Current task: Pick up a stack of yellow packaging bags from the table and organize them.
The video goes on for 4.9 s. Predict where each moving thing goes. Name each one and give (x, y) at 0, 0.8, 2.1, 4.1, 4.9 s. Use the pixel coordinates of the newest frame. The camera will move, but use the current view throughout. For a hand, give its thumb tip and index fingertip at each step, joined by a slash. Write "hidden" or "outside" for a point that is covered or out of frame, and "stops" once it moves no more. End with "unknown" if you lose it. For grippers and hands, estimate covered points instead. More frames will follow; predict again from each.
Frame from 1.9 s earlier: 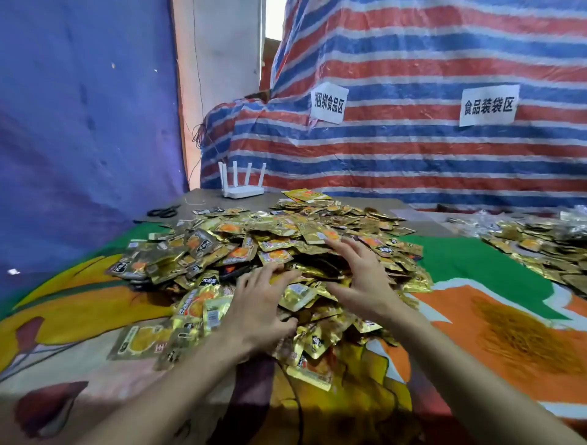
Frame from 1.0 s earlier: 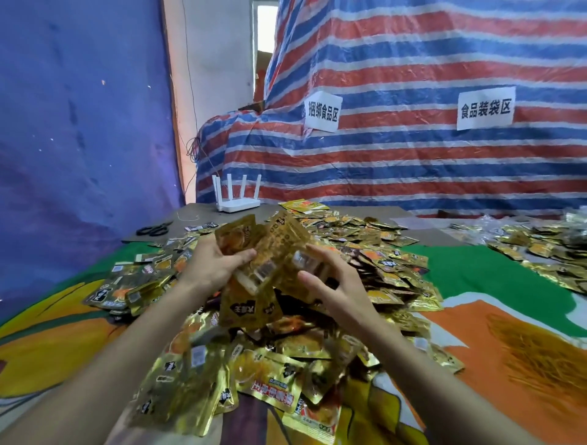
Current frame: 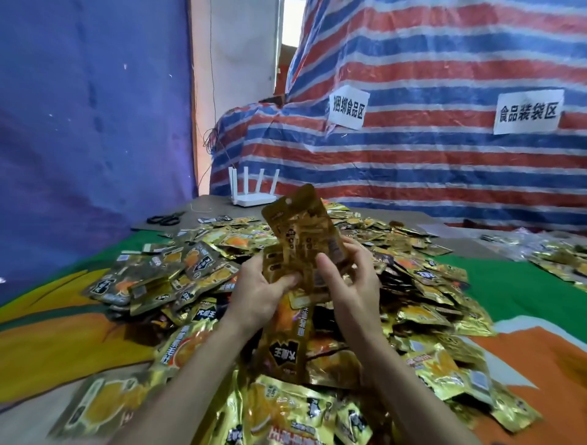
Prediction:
stack of yellow packaging bags: (298, 266) (284, 275) (298, 265) (327, 297) (303, 309)
thin yellow rubber band: hidden hidden hidden (582, 350) (342, 294)
left hand: (298, 272)/(295, 257) (279, 260)/(273, 247) (328, 298)/(333, 275) (341, 312)/(346, 249) (321, 308)/(340, 292)
right hand: (315, 256)/(325, 246) (363, 247)/(378, 248) (330, 253)/(316, 230) (581, 344)/(578, 348) (359, 289)/(360, 294)

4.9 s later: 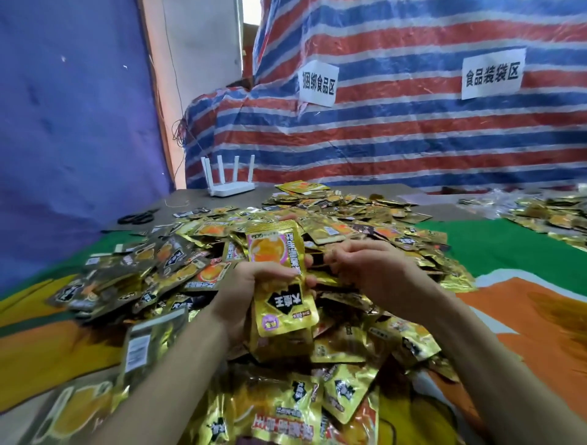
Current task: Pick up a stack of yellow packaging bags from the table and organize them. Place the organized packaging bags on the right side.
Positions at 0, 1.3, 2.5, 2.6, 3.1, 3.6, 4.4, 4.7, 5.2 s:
stack of yellow packaging bags: (280, 286) (253, 255) (274, 269) (274, 269) (273, 266) (273, 271) (269, 265) (293, 268) (352, 264)
thin yellow rubber band: (319, 266) (277, 239) (293, 256) (291, 256) (291, 246) hidden hidden hidden hidden
left hand: (298, 283)/(317, 264) (266, 227)/(269, 220) (303, 253)/(310, 243) (299, 248)/(298, 225) (273, 225)/(305, 239) (262, 226)/(289, 227) (273, 224)/(269, 219) (307, 243)/(257, 212) (331, 240)/(301, 228)
right hand: (336, 259)/(338, 264) (258, 308)/(282, 234) (276, 283)/(286, 244) (274, 284)/(286, 241) (263, 315)/(278, 234) (305, 251)/(269, 234) (287, 276)/(279, 270) (320, 269)/(311, 247) (339, 275)/(340, 252)

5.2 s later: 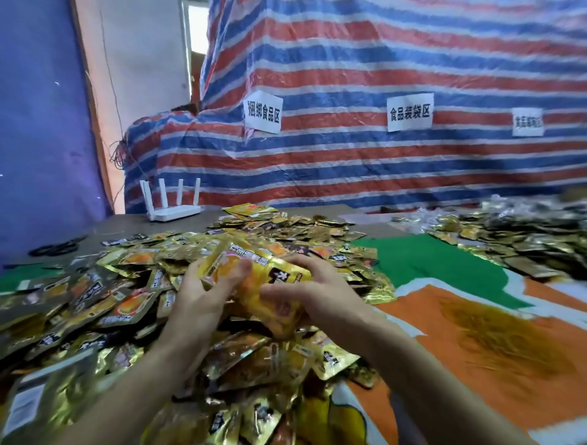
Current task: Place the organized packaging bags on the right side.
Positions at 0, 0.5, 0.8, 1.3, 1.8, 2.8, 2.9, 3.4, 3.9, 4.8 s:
stack of yellow packaging bags: (260, 283) (417, 265) (419, 277) stops
stack of yellow packaging bags: hidden hidden hidden hidden (233, 261) (179, 222) (189, 229) (225, 252) (205, 255) (181, 258)
left hand: (247, 261)/(228, 251) (264, 319)/(263, 310) (251, 311)/(250, 291) (250, 384)/(248, 335) (222, 297)/(213, 243) (166, 220)/(167, 222) (172, 233)/(172, 230) (228, 278)/(218, 255) (218, 273)/(220, 260) (211, 258)/(213, 257)
right hand: (259, 295)/(262, 272) (411, 254)/(432, 262) (313, 272)/(314, 246) (261, 312)/(261, 275) (255, 283)/(262, 267) (204, 265)/(228, 226) (213, 232)/(244, 220) (255, 237)/(247, 228) (202, 259)/(212, 226) (228, 253)/(227, 235)

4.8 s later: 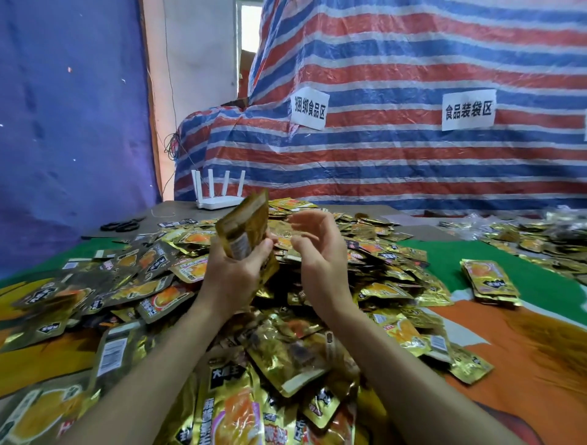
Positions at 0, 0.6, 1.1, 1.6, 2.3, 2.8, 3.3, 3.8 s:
stack of yellow packaging bags: (248, 237) (313, 273) (273, 264) (274, 270) (267, 275) (272, 279) (262, 271) (257, 246)
thin yellow rubber band: hidden hidden (474, 280) (303, 248) (317, 257) (322, 246) (304, 245) (285, 236)
left hand: (275, 239)/(276, 239) (333, 290)/(340, 261) (311, 275)/(310, 247) (298, 266)/(304, 260) (285, 262)/(303, 241) (295, 280)/(310, 271) (284, 263)/(292, 246) (279, 235)/(284, 228)
right hand: (292, 236)/(292, 218) (498, 314)/(502, 321) (479, 284)/(480, 292) (307, 242)/(301, 246) (362, 240)/(365, 246) (323, 246)/(310, 224) (308, 256)/(308, 230) (262, 285)/(283, 232)

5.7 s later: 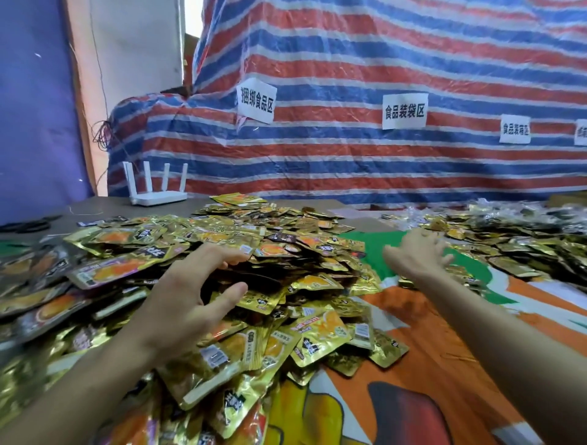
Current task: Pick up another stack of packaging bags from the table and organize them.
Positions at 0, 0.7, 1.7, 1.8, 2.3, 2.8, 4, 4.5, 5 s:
stack of yellow packaging bags: hidden hidden (245, 255) (244, 252) (243, 252) (258, 242) (228, 238) (172, 230) (173, 228)
left hand: (255, 286)/(253, 260) (222, 313)/(223, 252) (230, 426)/(268, 338) (227, 421)/(264, 340) (242, 325)/(251, 296) (228, 265)/(227, 258) (225, 262)/(224, 225) (195, 231)/(201, 227) (186, 239)/(199, 229)
right hand: (390, 258)/(417, 242) (239, 287)/(235, 252) (256, 271)/(248, 247) (257, 264)/(247, 246) (258, 259)/(247, 242) (272, 238)/(267, 229) (232, 223)/(234, 214) (232, 270)/(234, 245) (267, 208)/(260, 206)

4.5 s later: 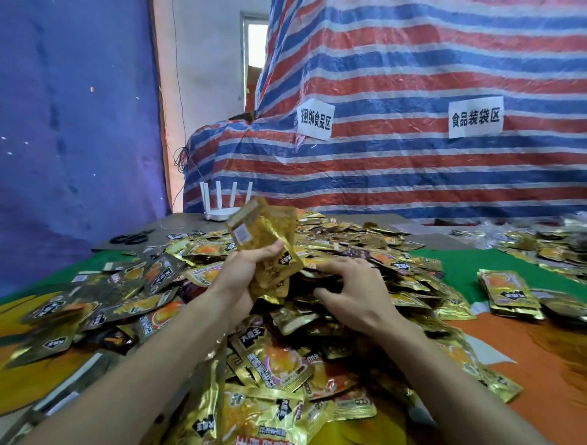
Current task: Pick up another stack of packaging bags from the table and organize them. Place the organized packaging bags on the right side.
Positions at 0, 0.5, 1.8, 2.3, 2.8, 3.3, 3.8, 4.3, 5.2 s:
stack of yellow packaging bags: (266, 246) (268, 244) (290, 280) (293, 274) (295, 268) (339, 318) (303, 297) (283, 314) (283, 315)
thin yellow rubber band: hidden hidden hidden hidden hidden hidden outside (447, 271) (312, 292)
left hand: (286, 247)/(290, 243) (280, 254)/(290, 246) (307, 284)/(299, 249) unknown
right hand: (316, 285)/(314, 260) (352, 226)/(346, 224) (309, 255)/(300, 245) unknown

